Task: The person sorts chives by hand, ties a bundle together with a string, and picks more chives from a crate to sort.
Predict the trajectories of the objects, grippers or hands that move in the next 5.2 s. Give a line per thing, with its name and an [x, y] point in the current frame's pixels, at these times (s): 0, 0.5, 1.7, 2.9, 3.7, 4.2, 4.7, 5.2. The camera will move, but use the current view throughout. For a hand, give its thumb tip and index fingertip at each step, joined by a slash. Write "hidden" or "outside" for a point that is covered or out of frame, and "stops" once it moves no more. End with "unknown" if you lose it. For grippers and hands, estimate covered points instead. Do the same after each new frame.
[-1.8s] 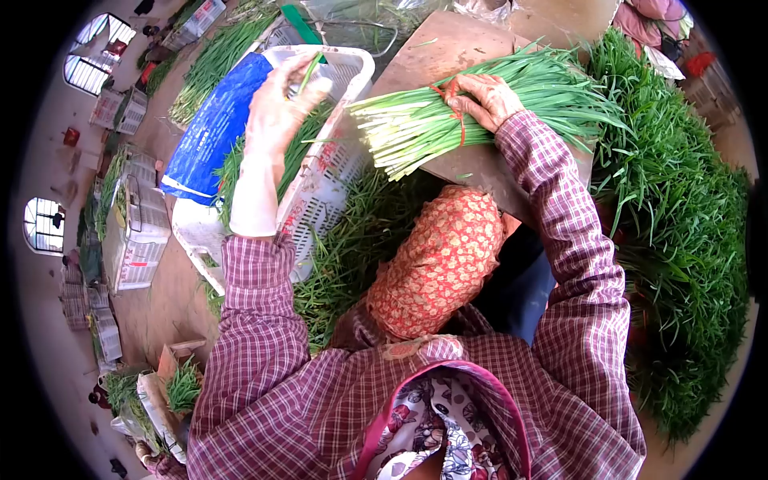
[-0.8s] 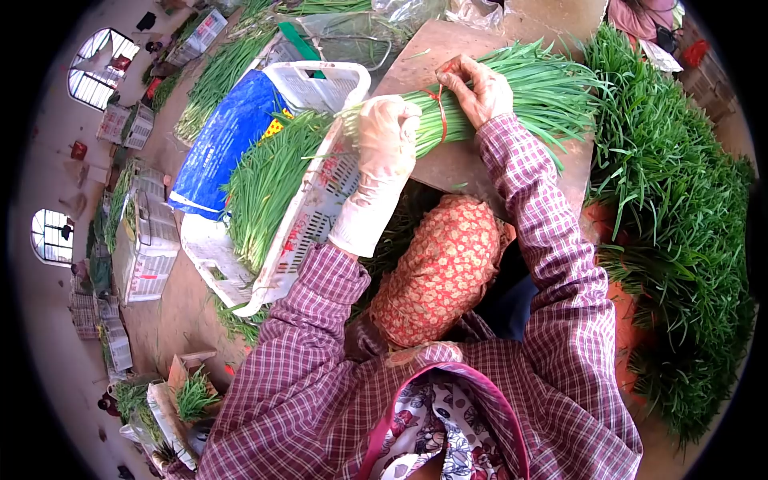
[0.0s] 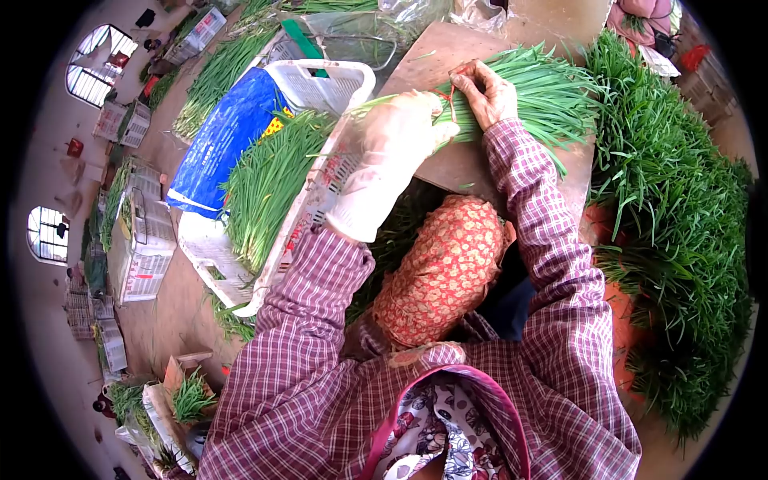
tied chive bundle: [474, 108] [470, 109] [466, 110] [504, 118] [525, 127] [622, 114] [687, 332] [667, 344]
red string: [452, 102] [451, 110] [450, 111] [473, 70] [506, 164] [599, 190] hidden hidden
left hand: [447, 132]/[432, 116] [437, 124]/[416, 112] [321, 213]/[296, 178] [470, 149]/[458, 103] [492, 149]/[504, 85] [622, 190]/[617, 132] [669, 363]/[689, 315] [654, 280]/[652, 242]
right hand: [453, 78]/[459, 77] [452, 75]/[456, 74] [444, 74]/[449, 72] [469, 67]/[466, 72] [505, 186]/[498, 175] [625, 222]/[616, 188] [697, 349]/[703, 350] [658, 373]/[662, 363]

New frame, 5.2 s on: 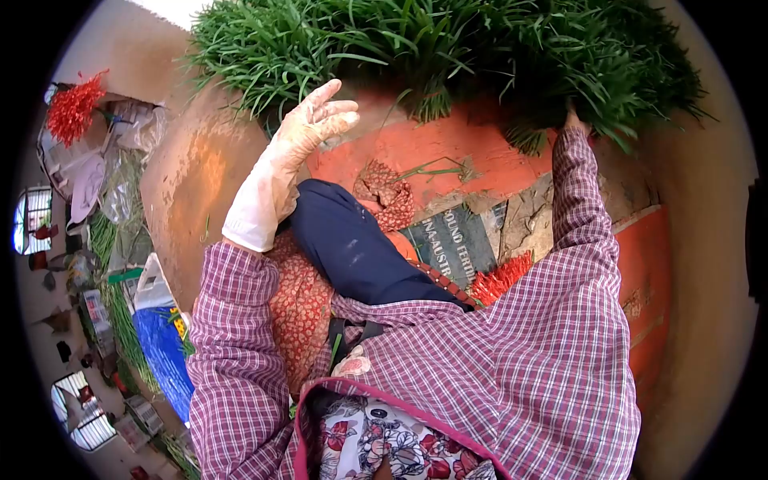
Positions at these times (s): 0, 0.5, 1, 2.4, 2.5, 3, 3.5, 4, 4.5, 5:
tied chive bundle: [564, 78] [529, 102] [529, 102] hidden hidden hidden hidden hidden hidden hidden
red string: hidden hidden hidden [220, 187] [222, 204] [271, 130] [174, 212] stops
left hand: [353, 118]/[338, 87] [289, 136]/[293, 108] [145, 224]/[155, 207] [196, 409]/[196, 401] [205, 415]/[204, 409] [198, 421]/[197, 414] [232, 433]/[229, 429] [234, 429]/[230, 427] stops
right hand: [592, 107]/[584, 95] [569, 69]/[581, 47] [532, 248]/[536, 249] [130, 198]/[141, 191] [134, 194]/[140, 190] [179, 115]/[183, 105] [183, 367]/[163, 375] [250, 395]/[241, 409] [254, 392]/[249, 397] [247, 391]/[241, 397]

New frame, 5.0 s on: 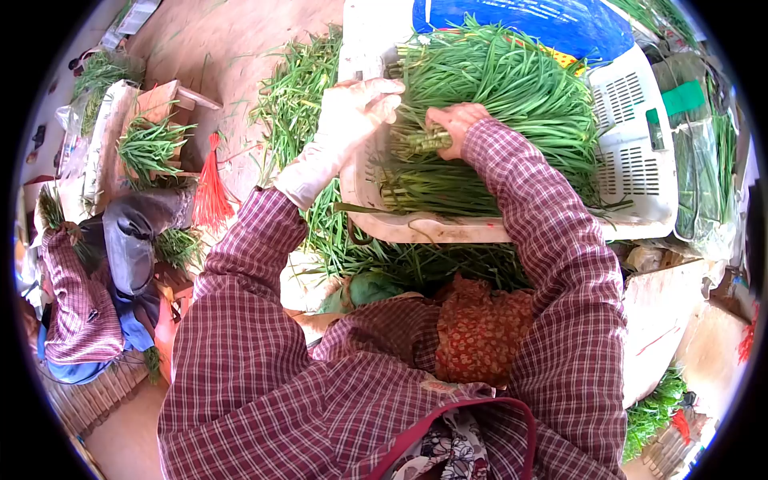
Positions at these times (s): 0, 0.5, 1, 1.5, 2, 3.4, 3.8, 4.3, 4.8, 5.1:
loose bunch of chives: [492, 130] [533, 90] [634, 113] [507, 187] [475, 228] [453, 237] [453, 169] [427, 130] [429, 112] [403, 87]
left hand: [388, 103]/[400, 91] [542, 149]/[535, 47] unknown
right hand: [445, 154]/[436, 126] [556, 79]/[563, 38] unknown

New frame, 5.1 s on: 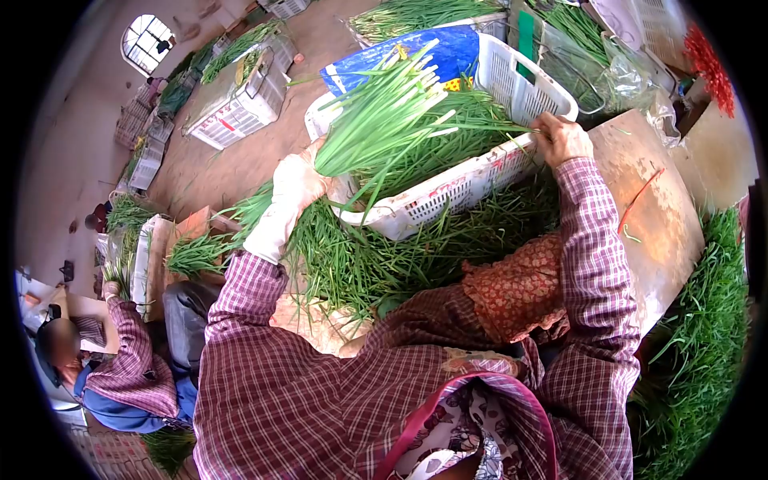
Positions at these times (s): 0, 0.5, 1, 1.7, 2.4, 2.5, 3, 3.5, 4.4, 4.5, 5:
loose bunch of chives: [348, 144] [353, 147] [350, 152] [346, 152] [361, 155] [359, 153] [350, 142] [363, 143] [357, 142] stops
left hand: [340, 168]/[333, 141] [340, 167]/[343, 123] [322, 158]/[357, 113] [292, 163]/[333, 121] [305, 149]/[370, 119] [301, 148]/[359, 119] [313, 160]/[325, 118] [342, 165]/[343, 127] [336, 169]/[330, 126] [333, 169]/[330, 127] [340, 185]/[335, 159]
right hand: [534, 131]/[534, 122] [477, 133]/[477, 130] [411, 138]/[399, 95] [528, 113]/[533, 100] [407, 118]/[415, 107] [437, 88]/[436, 95] [487, 146]/[501, 129] [451, 126]/[480, 104] [507, 129]/[521, 117] [485, 126]/[503, 117] [518, 154]/[521, 156]

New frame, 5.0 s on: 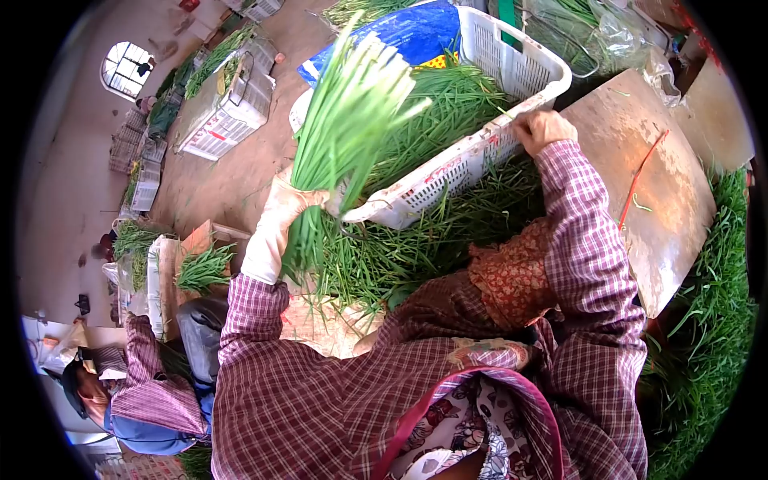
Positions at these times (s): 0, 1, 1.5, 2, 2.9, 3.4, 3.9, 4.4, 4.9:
loose bunch of chives: [336, 144] [353, 161] [360, 162] [361, 163] [339, 176] [341, 179] [355, 178] stops
left hand: [327, 186]/[319, 160] [341, 218]/[357, 199] [349, 229]/[369, 220] [346, 227]/[377, 215] [322, 240]/[341, 233] [328, 242]/[348, 237] [340, 236]/[357, 229] [339, 231]/[358, 226] [344, 222]/[365, 218]
right hand: [512, 128]/[516, 130] [479, 85]/[480, 83] [427, 116]/[427, 99] [440, 95]/[440, 87] [437, 115]/[436, 96] [476, 81]/[478, 85] [409, 142]/[416, 134] [469, 78]/[462, 84] [407, 136]/[413, 130]

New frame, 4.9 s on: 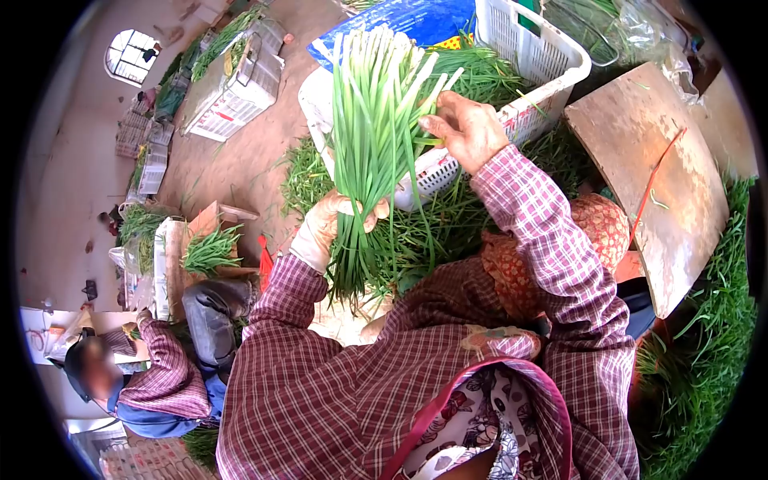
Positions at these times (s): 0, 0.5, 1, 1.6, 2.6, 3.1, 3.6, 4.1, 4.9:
loose bunch of chives: [370, 156] [359, 159] [362, 152] [361, 133] [529, 121] [457, 171] [458, 186] [452, 190] [459, 187]
left hand: [356, 204]/[378, 200] [347, 209]/[368, 203] [349, 201]/[374, 196] [379, 179]/[370, 152] [330, 99]/[378, 75] [377, 100]/[440, 72] [398, 115]/[449, 90] [389, 116]/[438, 69] [397, 109]/[441, 67]
right hand: [424, 116]/[430, 110] [557, 82]/[555, 73] [421, 139]/[425, 138] [476, 164]/[486, 109] [546, 90]/[482, 78] [487, 190]/[448, 186] [496, 71]/[486, 56] [494, 35]/[486, 40] [449, 76]/[466, 66]

